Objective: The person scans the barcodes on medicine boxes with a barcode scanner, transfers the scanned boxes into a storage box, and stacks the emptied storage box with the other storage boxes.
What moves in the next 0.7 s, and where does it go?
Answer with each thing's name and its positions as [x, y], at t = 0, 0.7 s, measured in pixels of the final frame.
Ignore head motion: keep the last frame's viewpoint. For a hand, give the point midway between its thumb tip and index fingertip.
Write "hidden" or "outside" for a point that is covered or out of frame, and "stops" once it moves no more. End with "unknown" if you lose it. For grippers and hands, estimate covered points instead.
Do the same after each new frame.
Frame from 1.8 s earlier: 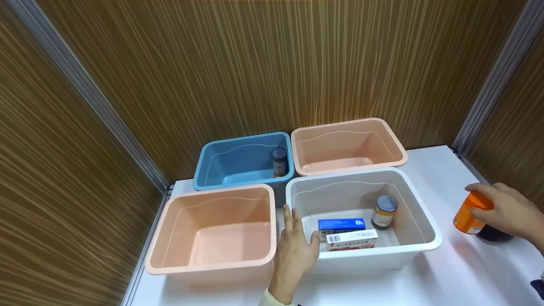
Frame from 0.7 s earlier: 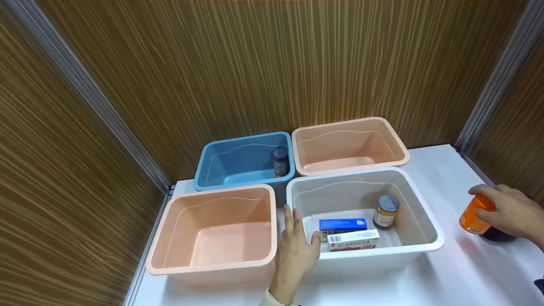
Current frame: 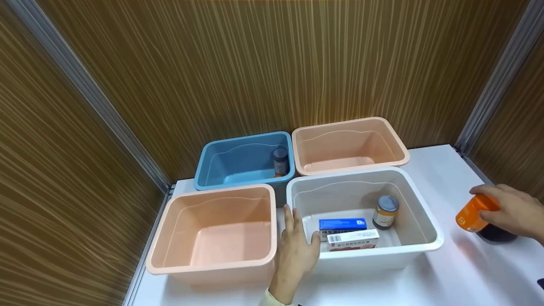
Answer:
orange bottle: [475, 213] [381, 150]
right hand: [481, 201] [382, 137]

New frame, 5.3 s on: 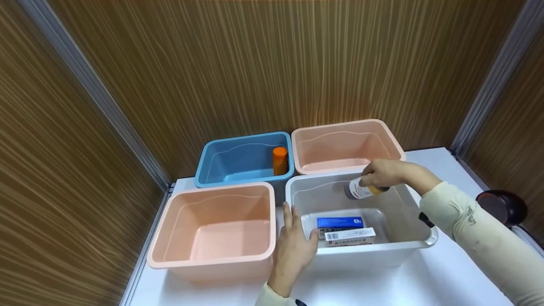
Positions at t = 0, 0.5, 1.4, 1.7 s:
gray-capped bottle with white and yellow label: [366, 187] [360, 152] [374, 157] [383, 158]
right hand: [363, 181] [368, 139] [387, 138] [398, 139]

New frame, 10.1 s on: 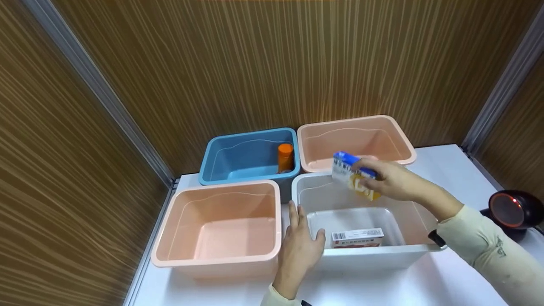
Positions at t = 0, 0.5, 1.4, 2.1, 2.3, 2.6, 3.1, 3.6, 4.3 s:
blue, white and yellow medicine box: [356, 176] [390, 155] [455, 179] [466, 191] [469, 197] [476, 201] [491, 209] [489, 229] [471, 180]
right hand: [359, 174] [406, 157] [460, 187] [485, 194] [491, 195] [508, 203] [503, 222] [496, 248] [482, 202]

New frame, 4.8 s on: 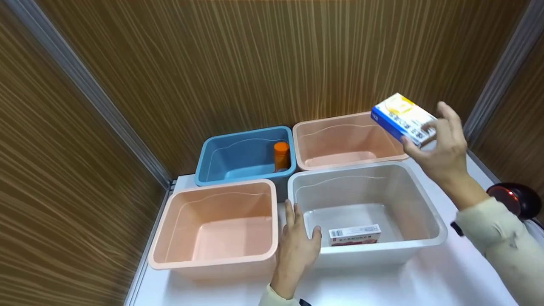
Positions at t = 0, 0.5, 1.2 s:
blue, white and yellow medicine box: [405, 121] [389, 133] [401, 139]
right hand: [418, 133] [397, 132] [411, 139]

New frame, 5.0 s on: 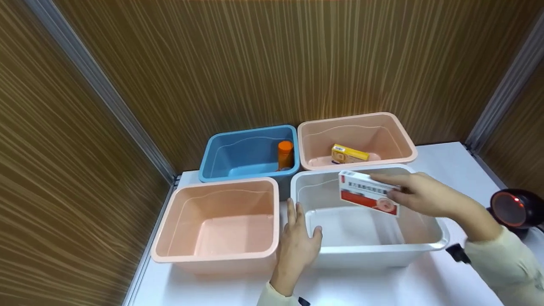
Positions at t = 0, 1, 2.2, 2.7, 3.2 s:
white and red medicine box: [371, 193] [482, 212] [481, 220] [445, 154] [381, 118]
right hand: [384, 184] [509, 209] [502, 217] [470, 155] [400, 116]

